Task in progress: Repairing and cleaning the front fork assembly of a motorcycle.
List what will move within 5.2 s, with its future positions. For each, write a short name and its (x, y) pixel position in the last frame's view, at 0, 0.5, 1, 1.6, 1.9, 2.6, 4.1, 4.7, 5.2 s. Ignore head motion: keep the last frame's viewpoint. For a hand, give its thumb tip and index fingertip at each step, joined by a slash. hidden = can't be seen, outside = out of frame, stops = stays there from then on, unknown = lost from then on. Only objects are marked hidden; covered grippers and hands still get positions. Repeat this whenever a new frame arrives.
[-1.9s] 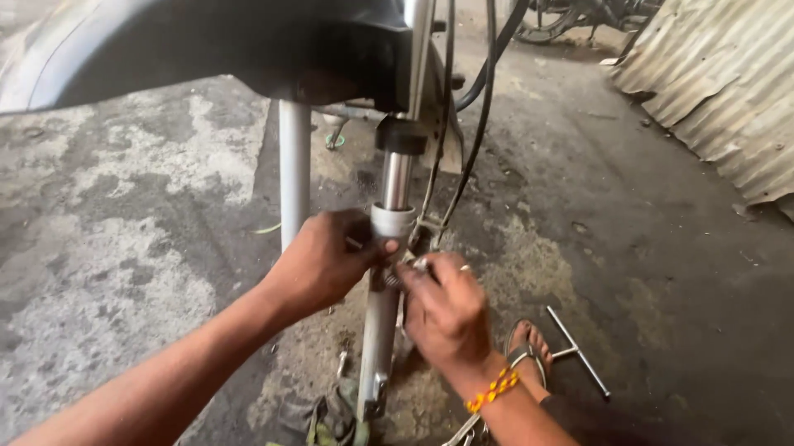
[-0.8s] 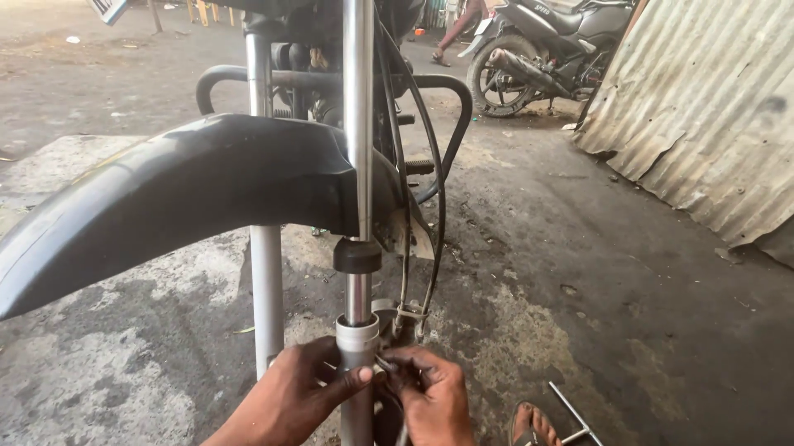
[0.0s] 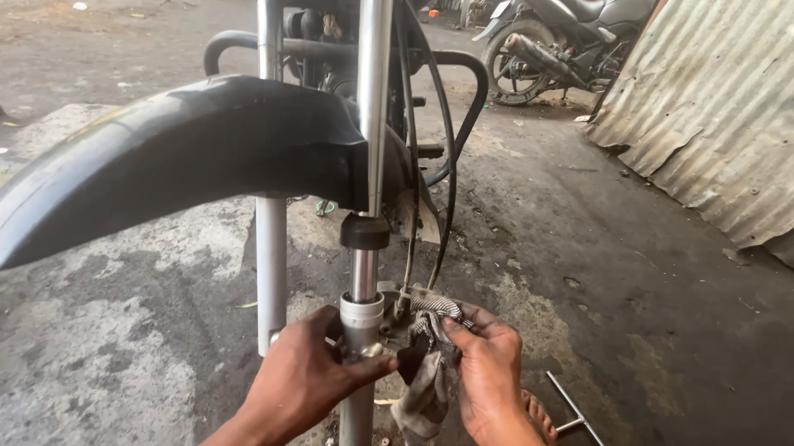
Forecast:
dirty grey striped rag: (426, 365) (402, 375) (386, 397) (385, 398) (385, 411) (382, 419) (382, 420) (395, 400) (392, 370)
left hand: (395, 366)/(362, 335) (364, 365)/(370, 340) (363, 363)/(367, 338) (371, 356)/(374, 328) (366, 356)/(372, 327) (360, 363)/(366, 342) (361, 371)/(358, 337) stops
right hand: (450, 322)/(448, 306) (425, 338)/(422, 323) (382, 388)/(386, 383) (376, 400)/(384, 378) (372, 403)/(381, 368) (367, 412)/(383, 385) (361, 408)/(380, 373) (392, 377)/(388, 367) (381, 362)/(384, 346)

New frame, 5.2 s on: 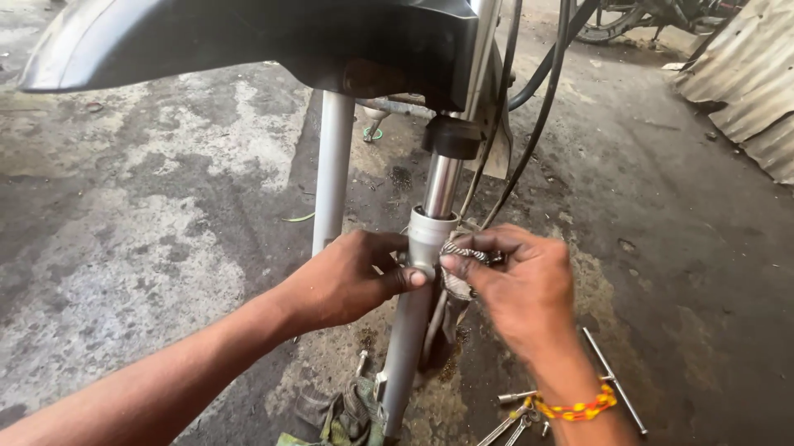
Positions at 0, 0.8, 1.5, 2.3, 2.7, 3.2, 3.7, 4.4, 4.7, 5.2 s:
dirty grey striped rag: (453, 285) (452, 296) (445, 330) (442, 332) (444, 340) (443, 343) (442, 340) (446, 333) stops
left hand: (426, 282)/(425, 262) (427, 272)/(421, 251) (428, 271)/(414, 258) (424, 271)/(414, 266) (424, 271)/(413, 263) (424, 266)/(418, 255) (424, 273)/(414, 257) (421, 271)/(411, 244) stops
right hand: (441, 277)/(447, 261) (449, 264)/(453, 250) (452, 262)/(449, 248) (442, 282)/(435, 271) (446, 280)/(442, 265) (441, 276)/(435, 266) (442, 276)/(439, 266) (443, 267)/(439, 258) (447, 272)/(446, 261) (438, 268)/(435, 261)

